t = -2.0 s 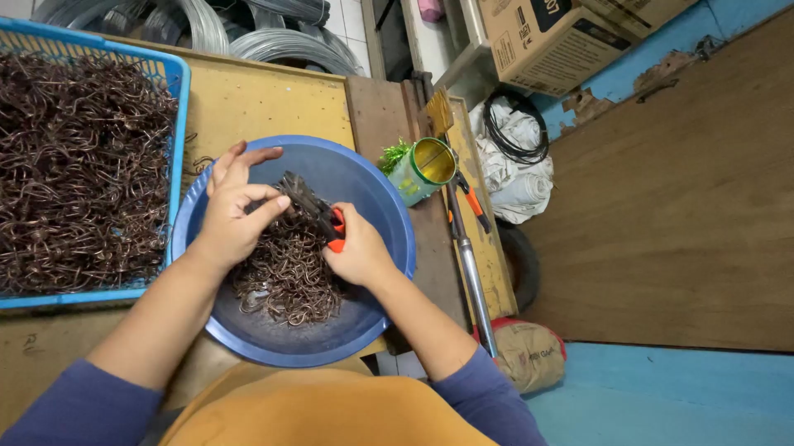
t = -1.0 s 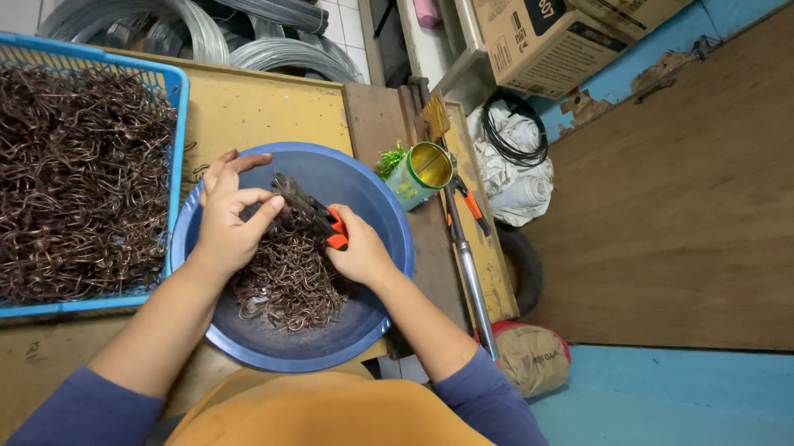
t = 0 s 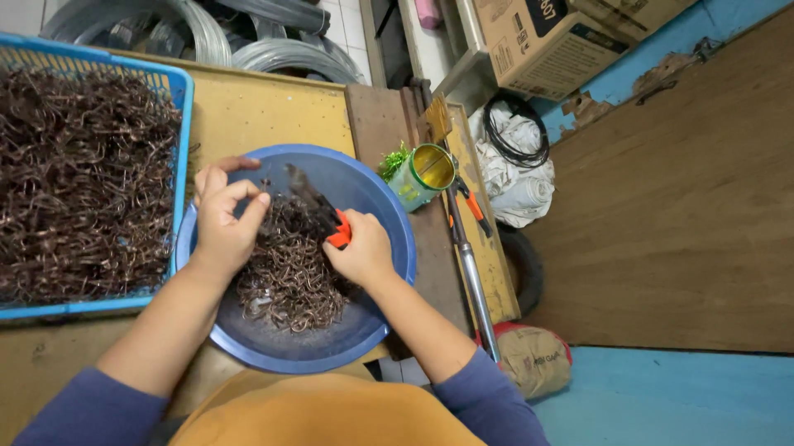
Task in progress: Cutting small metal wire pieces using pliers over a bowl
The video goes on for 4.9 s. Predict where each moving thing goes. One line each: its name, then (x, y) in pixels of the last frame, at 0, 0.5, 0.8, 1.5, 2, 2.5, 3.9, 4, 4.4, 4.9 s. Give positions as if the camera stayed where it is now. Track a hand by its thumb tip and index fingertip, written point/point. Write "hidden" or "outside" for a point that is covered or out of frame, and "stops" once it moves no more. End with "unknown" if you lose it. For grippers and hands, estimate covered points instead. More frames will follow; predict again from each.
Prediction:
orange and black cutting pliers: (328, 217) (354, 210) (337, 211) (332, 215) stops
small bent copper-colored wire piece: hidden hidden hidden hidden (110, 153) (109, 153) (264, 196) stops
left hand: (267, 199)/(261, 209) (273, 197)/(270, 195) (168, 170)/(143, 150) (145, 164)/(141, 166) (103, 147)/(93, 151) (99, 149)/(95, 156) (246, 180)/(255, 180) (251, 180)/(259, 182) (252, 179)/(261, 183) (258, 185)/(268, 185)
right hand: (329, 244)/(340, 233) (346, 233)/(356, 195) (337, 239)/(342, 203) (337, 244)/(341, 207) (336, 243)/(340, 208) (336, 242)/(337, 208) (338, 242)/(344, 202) (338, 243)/(344, 201) (340, 240)/(348, 200) (338, 246)/(348, 203)

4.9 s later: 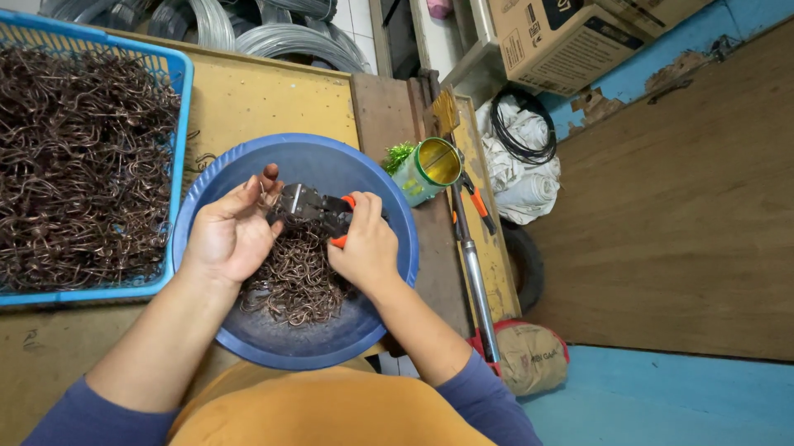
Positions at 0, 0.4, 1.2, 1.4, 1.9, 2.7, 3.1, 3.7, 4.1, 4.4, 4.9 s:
orange and black cutting pliers: (331, 213) (329, 217) (320, 219) (322, 220) (318, 224) (321, 224) (314, 221) (313, 223) (320, 218) stops
small bent copper-colored wire piece: (267, 192) (272, 184) (264, 168) (265, 170) (263, 166) stops
left hand: (259, 179)/(269, 179) (261, 169)/(276, 171) (275, 183)/(271, 175) (278, 186)/(273, 175) (275, 180)/(267, 175) (276, 181)/(266, 180) (266, 176)/(257, 177) stops
right hand: (340, 244)/(352, 199) (342, 240)/(350, 201) (328, 252)/(328, 221) (329, 252)/(329, 224) (328, 257)/(339, 246) (331, 251)/(325, 239) (322, 259)/(318, 234) (326, 257)/(326, 232) (332, 253)/(331, 228) (332, 250)/(330, 225) (330, 250)/(339, 191)

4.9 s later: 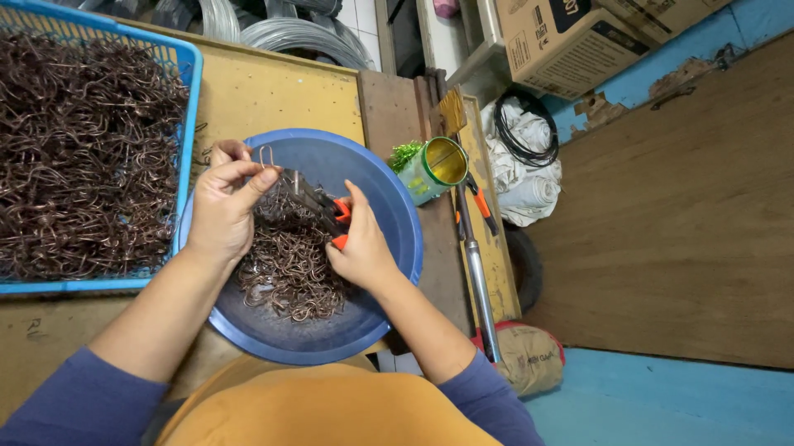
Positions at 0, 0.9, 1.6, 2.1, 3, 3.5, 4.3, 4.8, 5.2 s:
orange and black cutting pliers: (326, 214) (326, 220) (321, 223) (321, 223) (319, 226) (315, 227) (322, 227) (333, 217) (329, 225)
small bent copper-colored wire piece: (267, 159) (276, 164) (272, 165) (271, 165) (270, 165) (270, 163) (277, 163) (301, 149) (300, 151)
left hand: (276, 172)/(274, 170) (287, 175)/(278, 174) (281, 169)/(271, 170) (278, 168)/(267, 167) (282, 169)/(269, 169) (280, 168)/(268, 173) (287, 164)/(278, 171) (310, 150)/(302, 157) (311, 159)/(300, 165)
right hand: (335, 245)/(346, 187) (333, 251)/(333, 227) (331, 253)/(332, 239) (329, 254)/(329, 245) (315, 247)/(321, 235) (318, 248)/(320, 240) (335, 252)/(337, 205) (344, 245)/(330, 202) (333, 255)/(315, 233)

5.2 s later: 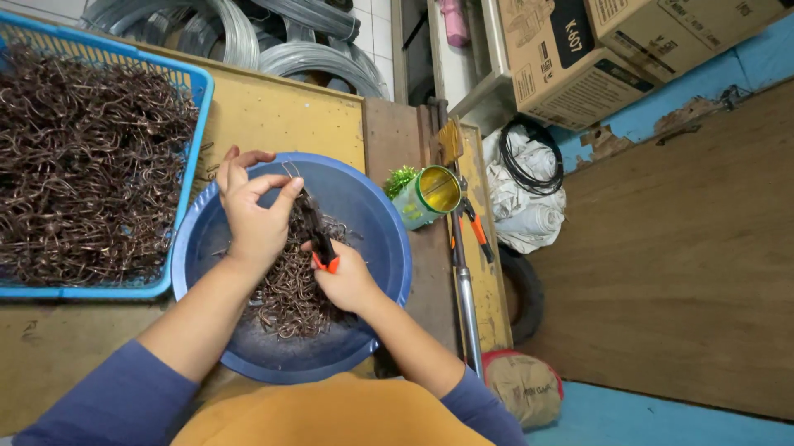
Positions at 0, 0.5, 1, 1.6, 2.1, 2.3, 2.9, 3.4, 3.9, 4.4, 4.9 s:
orange and black cutting pliers: (319, 243) (329, 243) (333, 239) (328, 239) (329, 238) (328, 237) (327, 241) (314, 251) (324, 255) (346, 237) (363, 228)
small bent copper-colored wire piece: hidden hidden hidden hidden hidden hidden hidden hidden (146, 145) (185, 162) (312, 218)
left hand: (301, 180)/(291, 186) (312, 192)/(292, 203) (244, 156)/(219, 126) (124, 156)/(105, 146) (117, 138)/(104, 128) (112, 141)/(106, 139) (116, 144)/(110, 131) (124, 152)/(118, 127) (147, 149)/(133, 123) (183, 162)/(173, 160) (307, 247)/(306, 248)
right hand: (320, 273)/(304, 250) (331, 262)/(329, 253) (334, 260)/(344, 207) (331, 258)/(335, 210) (333, 257)/(336, 209) (332, 258)/(335, 211) (330, 256)/(332, 217) (304, 271)/(321, 236) (324, 265)/(332, 269) (344, 244)/(341, 238) (348, 270)/(358, 236)

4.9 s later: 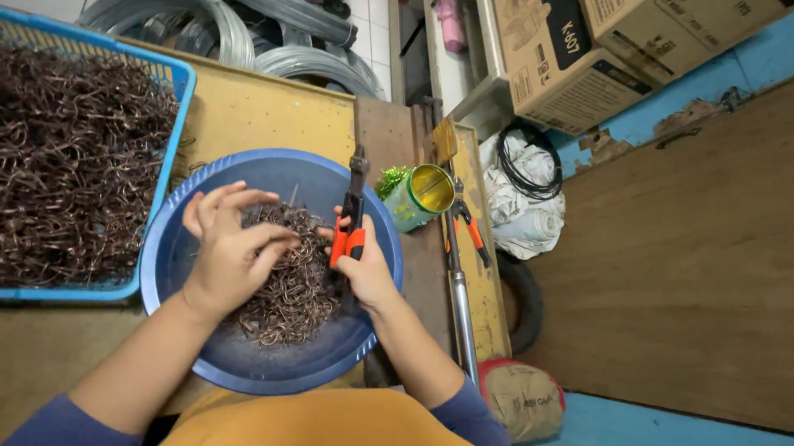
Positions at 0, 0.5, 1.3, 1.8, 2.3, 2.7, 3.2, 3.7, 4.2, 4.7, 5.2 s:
orange and black cutting pliers: (351, 219) (328, 229) (315, 231) (312, 232) stops
small bent copper-colored wire piece: (294, 206) (266, 190) (259, 193) stops
left hand: (288, 237)/(287, 238) (272, 216)/(268, 214) (259, 208)/(251, 210) (265, 212)/(260, 210) (265, 210)/(262, 210) (261, 206)/(256, 205) stops
right hand: (335, 264)/(346, 228) (331, 277)/(330, 239) (327, 279)/(322, 241) (326, 284)/(318, 241) (329, 286)/(317, 244) (329, 287)/(317, 244) (325, 283)/(316, 241) (327, 285)/(316, 243) (317, 280)/(327, 236) (315, 270)/(318, 227) (314, 266)/(315, 226)

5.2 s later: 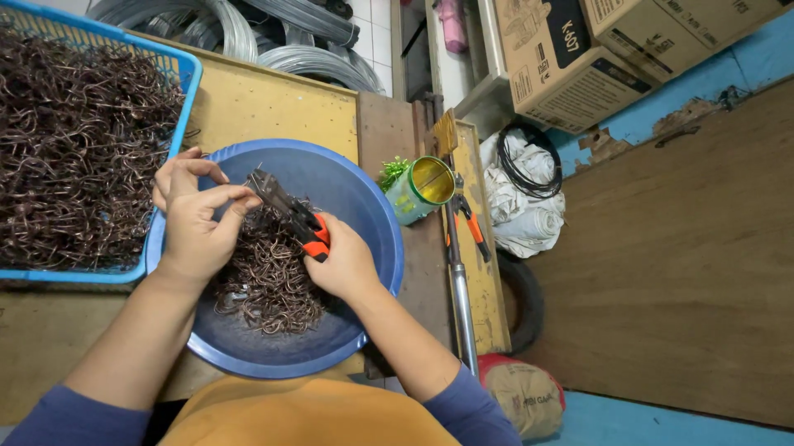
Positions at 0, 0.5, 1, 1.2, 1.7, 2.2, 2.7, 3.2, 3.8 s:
orange and black cutting pliers: (301, 223) (301, 221) (296, 224) (296, 223) (320, 216) (329, 214) (319, 214) stops
left hand: (258, 196)/(250, 194) (265, 204)/(257, 202) (258, 198)/(252, 196) (259, 197)/(252, 195) (257, 199)/(249, 198) (252, 191)/(221, 142) (157, 158)/(155, 147) (154, 156)/(140, 147) (103, 147)/(91, 111)
right hand: (309, 256)/(310, 218) (307, 251)/(314, 226) (303, 254)/(311, 240) (304, 253)/(313, 243) (318, 244)/(327, 227) (321, 239)/(328, 236) (320, 240)/(311, 203) stops

